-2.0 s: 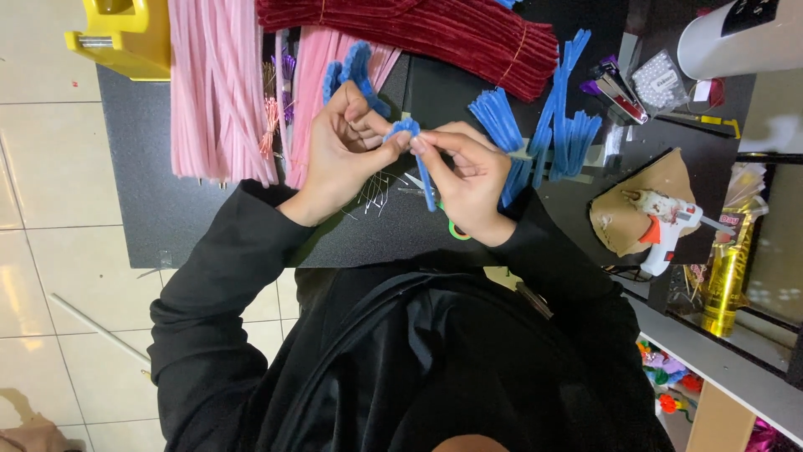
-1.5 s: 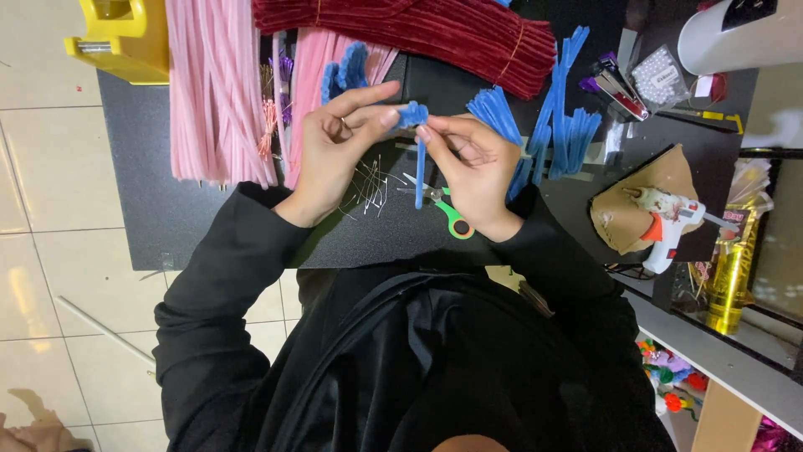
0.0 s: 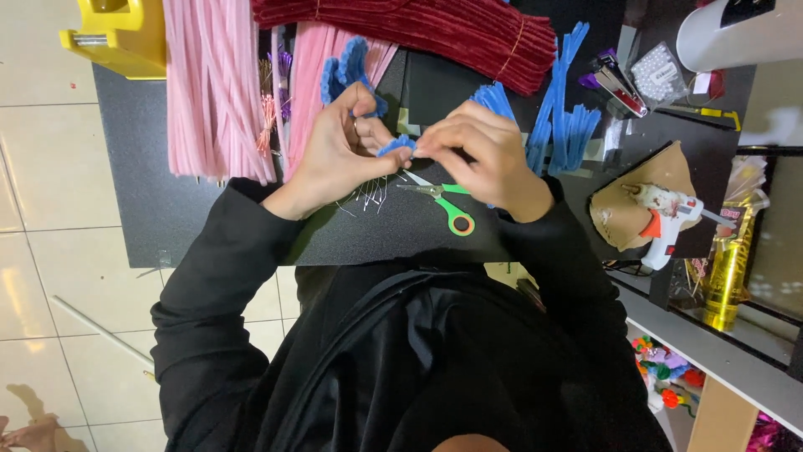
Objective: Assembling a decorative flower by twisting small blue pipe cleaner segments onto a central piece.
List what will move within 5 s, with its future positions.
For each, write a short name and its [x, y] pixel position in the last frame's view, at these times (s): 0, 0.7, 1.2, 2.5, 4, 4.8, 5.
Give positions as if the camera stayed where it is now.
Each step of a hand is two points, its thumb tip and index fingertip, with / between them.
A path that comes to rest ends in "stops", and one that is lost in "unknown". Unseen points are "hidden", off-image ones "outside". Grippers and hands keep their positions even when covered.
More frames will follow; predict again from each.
blue pipe cleaner petal with two stems: [400, 144] [401, 133] [399, 126] [413, 105] [392, 121] [386, 117] [386, 115]
left hand: [409, 154]/[367, 127] [404, 139]/[355, 121] [403, 134]/[357, 121] [397, 128]/[404, 81] [407, 139]/[398, 106] [400, 129]/[351, 111] [400, 126]/[346, 112]
right hand: [417, 147]/[422, 150] [417, 138]/[420, 137] [413, 146]/[413, 135] [426, 125]/[436, 114] [422, 128]/[423, 135] [416, 131]/[422, 129] [416, 128]/[418, 130]

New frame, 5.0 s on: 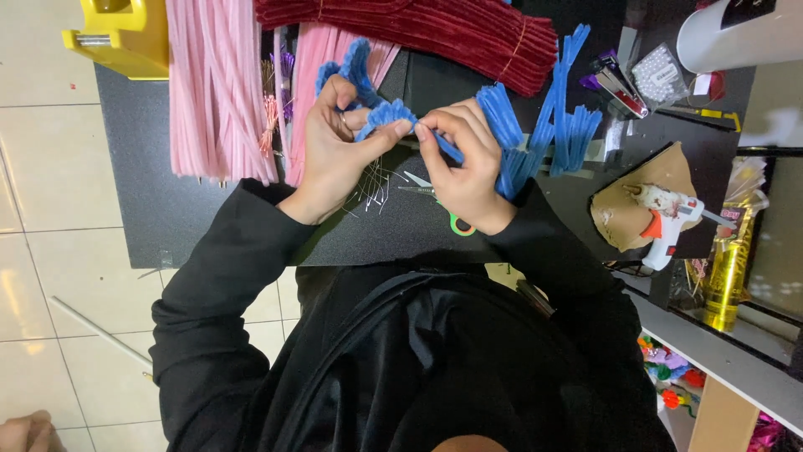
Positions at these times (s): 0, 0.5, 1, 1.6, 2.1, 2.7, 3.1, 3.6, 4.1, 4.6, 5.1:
blue pipe cleaner petal with two stems: [390, 114] [394, 112] [402, 102] [393, 109] [412, 73] [412, 82] [416, 89] [420, 88] [425, 91] [414, 118] [391, 121]
left hand: [404, 125]/[351, 112] [406, 124]/[356, 113] [400, 117]/[399, 78] [408, 113]/[402, 104] [392, 104]/[412, 91] [408, 122]/[409, 106] [410, 132]/[412, 112] [420, 147]/[418, 120] [428, 159]/[419, 107] [398, 112]/[391, 81] [413, 136]/[410, 109]
right hand: [420, 128]/[422, 129] [412, 136]/[419, 131] [422, 125]/[426, 115] [419, 127]/[416, 116] [437, 112]/[440, 103] [424, 124]/[429, 113] [422, 124]/[433, 111] [426, 122]/[435, 112] [422, 120]/[435, 101] [433, 131]/[431, 134] [414, 140]/[416, 132]

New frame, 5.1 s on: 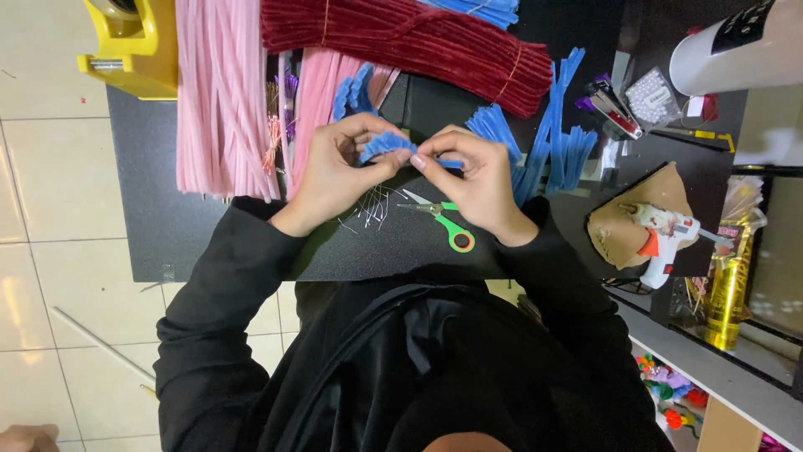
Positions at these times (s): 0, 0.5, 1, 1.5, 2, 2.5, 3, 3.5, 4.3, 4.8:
blue pipe cleaner petal with two stems: [389, 143] [388, 134] [394, 134] [405, 133] [408, 148] [413, 113] [415, 118] [412, 111] [440, 153] [441, 141]
left hand: [410, 157]/[407, 132] [405, 138]/[400, 119] [411, 140]/[404, 124] [395, 124]/[396, 114] [409, 138]/[403, 125] [393, 134]/[394, 115] [401, 153]/[400, 130] [406, 150]/[405, 134] [414, 171]/[423, 163] [409, 171]/[406, 133]
right hand: [411, 161]/[413, 154] [414, 152]/[413, 148] [411, 151]/[413, 143] [418, 151]/[417, 139] [407, 154]/[408, 144] [436, 130]/[438, 114] [428, 157]/[431, 136] [414, 148]/[423, 127] [434, 143]/[432, 129] [434, 132]/[436, 117]

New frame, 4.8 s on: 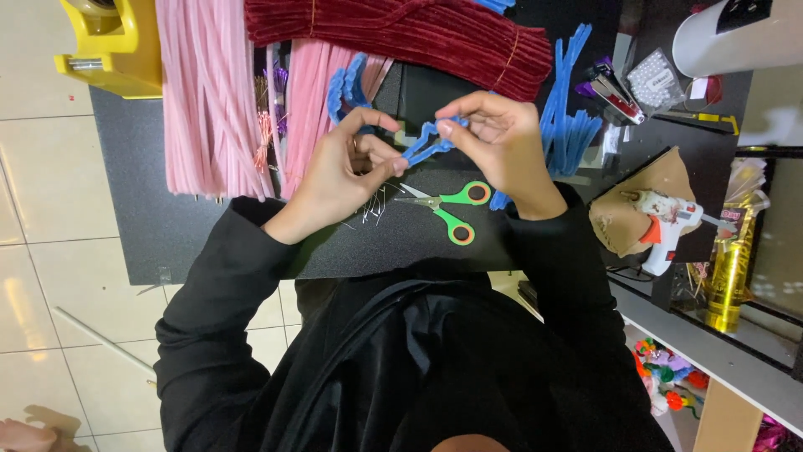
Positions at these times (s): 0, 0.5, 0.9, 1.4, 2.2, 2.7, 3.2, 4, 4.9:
blue pipe cleaner petal with two stems: [437, 134] [435, 133] [436, 134] [431, 133] [425, 120] [430, 138] [436, 135] [439, 146] [432, 141]
left hand: [404, 166]/[400, 127] [405, 157]/[410, 131] [405, 156]/[423, 133] [394, 154]/[418, 134] [403, 142]/[400, 118] [410, 148]/[408, 138] [406, 161]/[410, 151] [414, 157]/[414, 146] [403, 154]/[407, 144]
right hand: [428, 126]/[430, 109] [435, 130]/[437, 111] [429, 129]/[439, 114] [426, 130]/[434, 111] [417, 153]/[413, 139] [417, 147]/[412, 140] [418, 139]/[413, 141] [422, 153]/[421, 145] [418, 145]/[414, 135]

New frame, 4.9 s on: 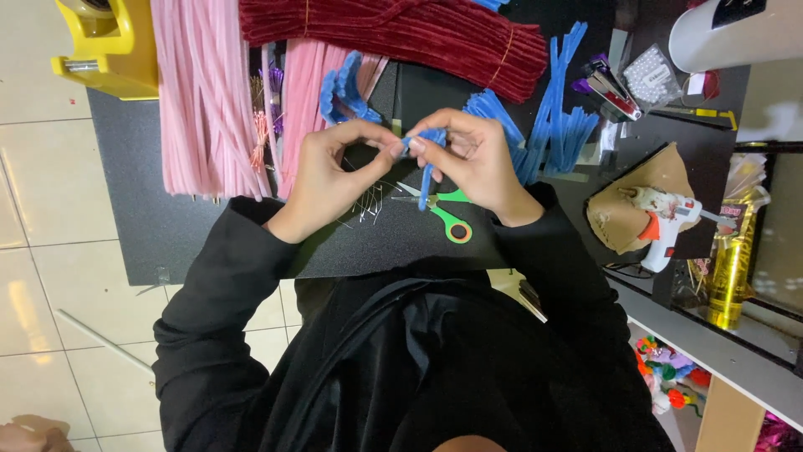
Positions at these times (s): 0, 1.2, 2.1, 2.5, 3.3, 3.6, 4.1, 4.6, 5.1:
blue pipe cleaner petal with two stems: [428, 138] [426, 131] [430, 139] [434, 134] [436, 134] [436, 135] [441, 134] [415, 118] [405, 132]
left hand: [399, 151]/[402, 141] [405, 143]/[401, 126] [403, 152]/[403, 145] [407, 150]/[404, 135] [406, 150]/[409, 143] [406, 153]/[410, 147] [414, 157]/[418, 142] [409, 144]/[404, 109] [404, 144]/[406, 123]
right hand: [414, 141]/[409, 132] [418, 136]/[421, 120] [411, 146]/[416, 133] [417, 138]/[414, 130] [421, 135]/[418, 130] [424, 137]/[416, 132] [427, 141]/[421, 131] [423, 126]/[429, 106] [407, 146]/[409, 129]

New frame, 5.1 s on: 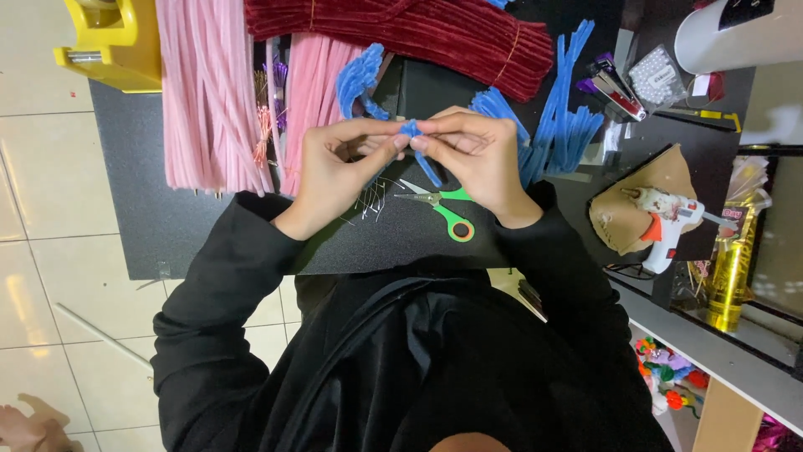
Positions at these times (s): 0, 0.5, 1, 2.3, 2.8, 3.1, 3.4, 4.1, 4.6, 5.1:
blue pipe cleaner petal with two stems: [410, 129] [412, 125] [407, 136] [409, 133] [405, 134] [405, 129] [403, 117] [412, 115] [407, 104] [408, 104]
left hand: [409, 142]/[411, 120] [370, 126]/[374, 87] [407, 148]/[404, 122] [404, 139]/[403, 122] [404, 142]/[403, 124] [405, 139]/[404, 115] [395, 134]/[387, 91] [396, 121]/[397, 109] [390, 124]/[381, 91] [393, 123]/[386, 103]
right hand: [411, 143]/[414, 126] [425, 146]/[431, 98] [410, 152]/[413, 133] [407, 143]/[409, 127] [409, 141]/[409, 130] [417, 131]/[416, 120] [414, 137]/[423, 99] [420, 126]/[429, 109] [419, 129]/[431, 97] [420, 127]/[434, 101]

